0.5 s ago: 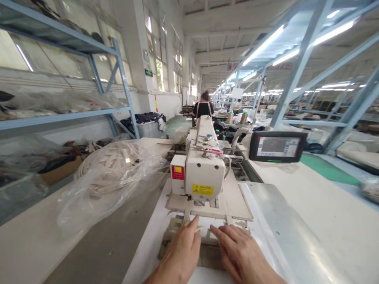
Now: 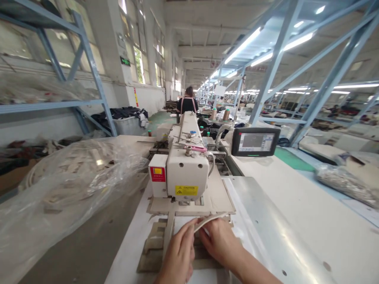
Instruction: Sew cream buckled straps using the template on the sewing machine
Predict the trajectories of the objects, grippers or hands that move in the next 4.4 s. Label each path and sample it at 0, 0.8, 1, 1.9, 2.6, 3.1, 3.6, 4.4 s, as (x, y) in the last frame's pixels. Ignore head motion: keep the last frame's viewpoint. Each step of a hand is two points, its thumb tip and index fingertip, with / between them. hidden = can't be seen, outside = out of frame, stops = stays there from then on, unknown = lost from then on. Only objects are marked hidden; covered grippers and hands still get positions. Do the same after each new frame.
cream strap with gold buckle: (195, 230) (197, 248) (196, 247) (195, 248) (193, 255) (193, 263) (188, 259) (187, 253)
left hand: (196, 227)/(195, 220) (203, 220)/(201, 218) (202, 220)/(200, 218) (198, 225)/(198, 216) (197, 234)/(195, 222) (199, 242)/(198, 227) (195, 239)/(191, 222) (192, 241)/(192, 221)
right hand: (203, 229)/(197, 229) (195, 216)/(191, 211) (197, 216)/(191, 210) (197, 215)/(191, 207) (194, 221)/(189, 211) (195, 224)/(191, 216) (202, 226)/(191, 219) (230, 251)/(213, 236)

